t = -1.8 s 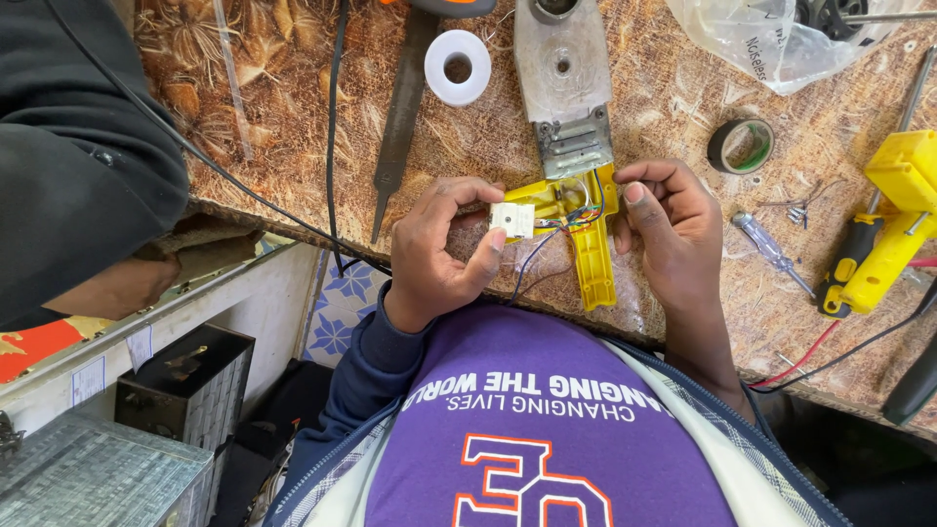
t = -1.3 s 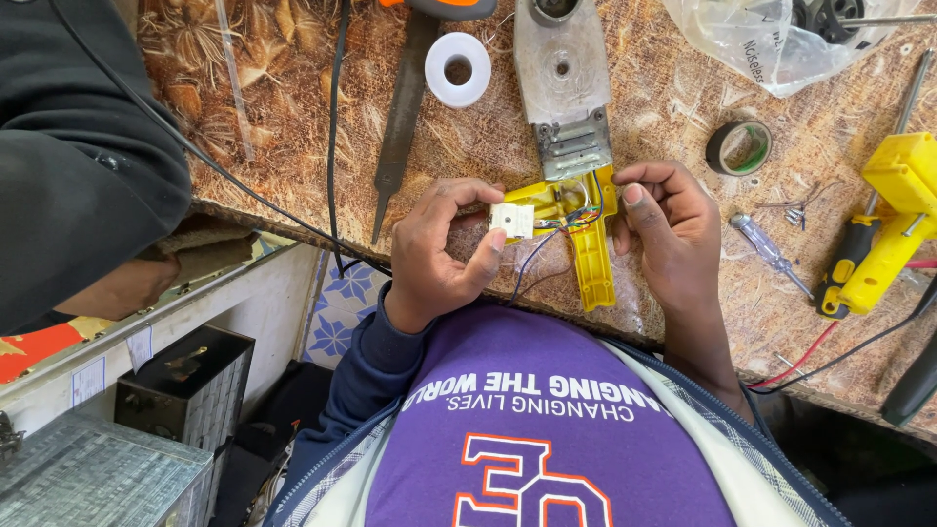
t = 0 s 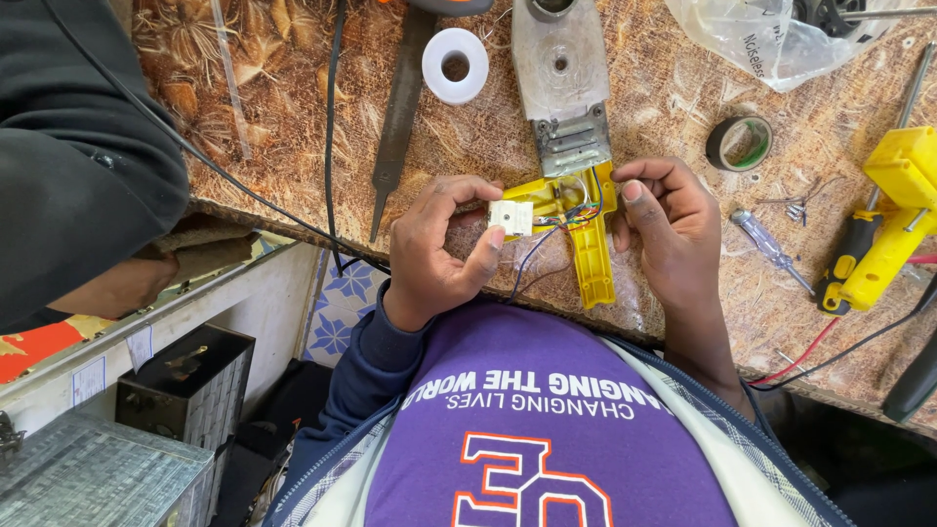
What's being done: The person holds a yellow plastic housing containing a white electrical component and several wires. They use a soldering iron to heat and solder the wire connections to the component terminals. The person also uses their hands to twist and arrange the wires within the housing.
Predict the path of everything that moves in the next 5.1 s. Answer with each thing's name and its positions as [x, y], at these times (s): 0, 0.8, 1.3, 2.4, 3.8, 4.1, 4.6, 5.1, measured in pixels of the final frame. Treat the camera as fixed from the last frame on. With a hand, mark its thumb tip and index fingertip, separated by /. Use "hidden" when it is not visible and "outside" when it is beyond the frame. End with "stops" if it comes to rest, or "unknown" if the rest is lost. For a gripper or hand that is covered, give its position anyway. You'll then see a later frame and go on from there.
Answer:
left hand: [500, 229]/[492, 197] [501, 226]/[493, 195] [501, 225]/[493, 195] [501, 227]/[493, 197] [501, 228]/[493, 197] [501, 229]/[492, 197] [501, 228]/[492, 196] [485, 218]/[477, 181]

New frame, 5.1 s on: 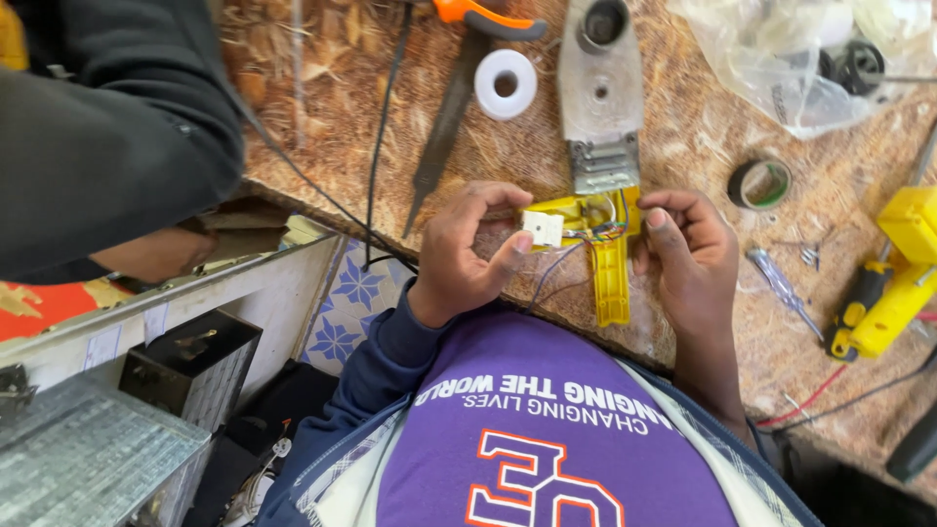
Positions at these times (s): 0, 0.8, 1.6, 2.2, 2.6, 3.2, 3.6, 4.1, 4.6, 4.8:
white electrical switch block: [542, 228] [515, 178] [515, 178] [544, 255] [547, 256] [545, 265] [544, 267] stops
soldering iron: hidden outside [731, 214] [871, 419] [712, 398] [710, 398] [707, 395] [700, 400] [690, 406] [687, 403]
left hand: [530, 233]/[523, 200] outside [682, 382]/[720, 351] [543, 280]/[541, 233] [545, 282]/[544, 241] [543, 289]/[539, 245] stops
right hand: [658, 218]/[648, 205] [641, 172]/[626, 166] [677, 293]/[683, 253] outside/[911, 430] [770, 460]/[725, 397] [736, 417]/[745, 419] [725, 414]/[742, 416] [708, 423]/[733, 422] [689, 435]/[715, 420] [693, 433]/[713, 416]

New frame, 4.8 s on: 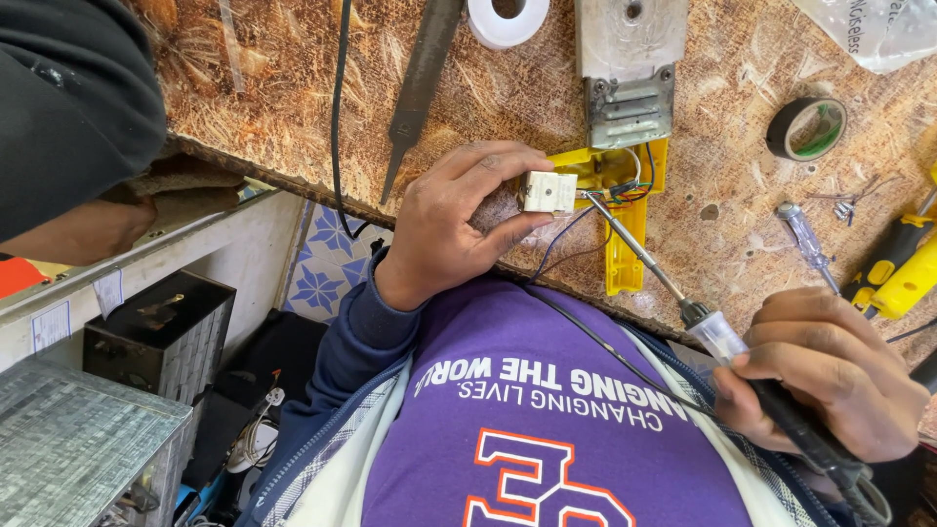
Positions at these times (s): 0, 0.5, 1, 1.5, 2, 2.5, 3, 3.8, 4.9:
right hand: [721, 370]/[747, 351] [739, 366]/[758, 358] [740, 363]/[759, 357] [737, 359]/[755, 359] [738, 360]/[755, 357] [727, 363]/[754, 348] [726, 358]/[750, 345] [729, 372]/[747, 352] [702, 363]/[725, 350]

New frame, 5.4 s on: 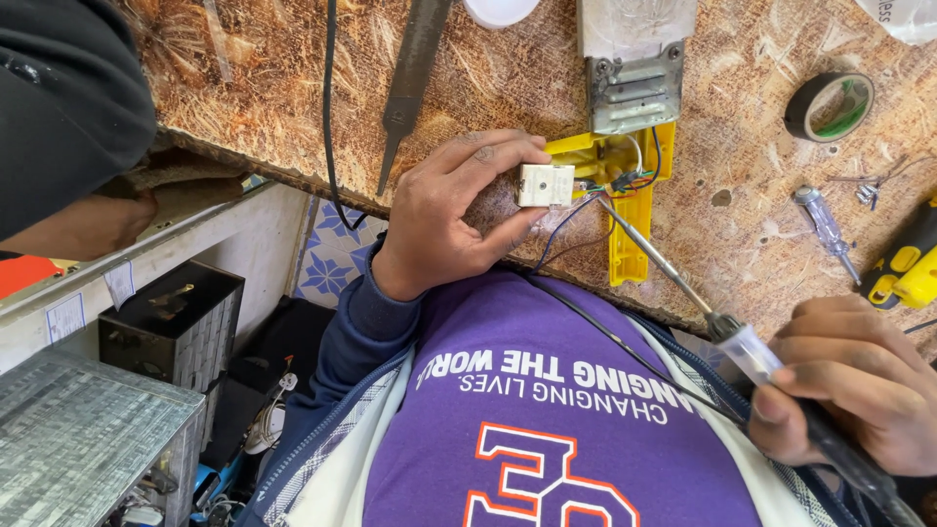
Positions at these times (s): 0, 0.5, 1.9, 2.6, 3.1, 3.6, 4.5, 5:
white electrical switch block: [546, 186] [572, 178] [614, 191] stops
soldering iron: [750, 356] [823, 210] [770, 110] [775, 114] [780, 116] [803, 110] [729, 148] [751, 124]
bunch of thin colored wires: [627, 181] [627, 181] [657, 154] [658, 156] [653, 158] [658, 161] [641, 167] [639, 166]
small black wire sleeve: [621, 181] [621, 181] [644, 142] [641, 140] [640, 140] [625, 132] [631, 132] [636, 143]
left hand: [540, 203]/[542, 157] [557, 202]/[553, 140] [633, 144]/[639, 132] [629, 143]/[631, 132] [629, 147]/[630, 135] [617, 139]/[620, 128] [622, 139]/[622, 122] [628, 151]/[624, 125]
right hand: [768, 390]/[781, 369] [757, 272]/[751, 225] [681, 158]/[715, 165] [662, 166]/[715, 166] [673, 166]/[717, 168] [692, 164]/[736, 156] [654, 190]/[688, 204] [645, 156]/[686, 183]

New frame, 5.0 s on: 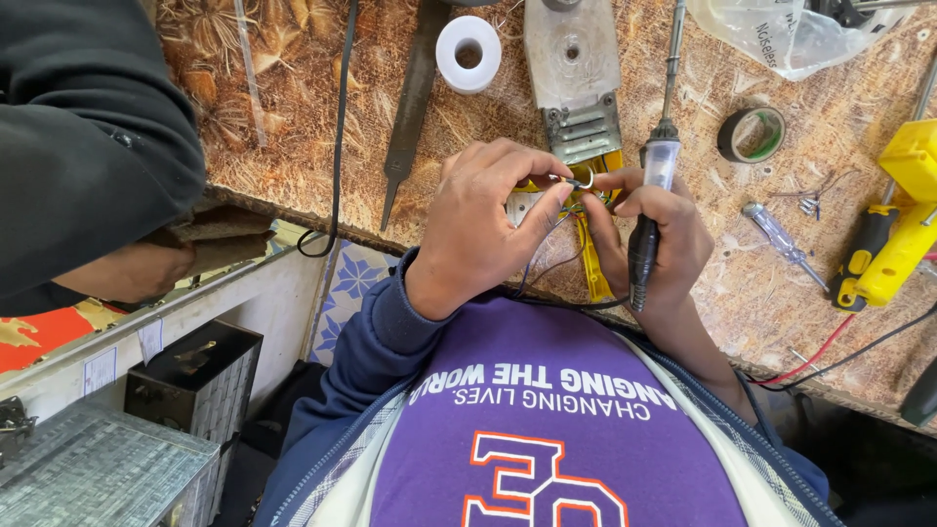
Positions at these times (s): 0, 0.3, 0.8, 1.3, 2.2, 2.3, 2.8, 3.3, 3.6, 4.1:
white electrical switch block: [520, 208] [520, 208] [520, 208] [520, 208] [520, 208] [520, 208] [535, 215] [519, 224] stops
soldering iron: [660, 164] [659, 164] [666, 161] [688, 163] [865, 311] [821, 301] [755, 255] [702, 191] [678, 178] [688, 189]
small black wire sleeve: [571, 183] [571, 195] [571, 197] [549, 183] [452, 161] stops
left hand: [568, 191]/[565, 172] [587, 206]/[581, 182] [577, 204]/[579, 186] [555, 196]/[571, 175] [490, 170]/[479, 133] [517, 187]/[505, 163] [565, 211]/[556, 208] [578, 199]/[576, 195] [590, 222]/[596, 197] [576, 197]/[579, 192]
right hand: [585, 194]/[620, 213] [590, 194]/[618, 216] [605, 196]/[631, 213] [622, 201]/[659, 202] outside/[874, 300] [923, 365]/[851, 289] [843, 296]/[773, 250] [638, 242]/[647, 233] [593, 222]/[632, 225] [598, 225]/[641, 236]

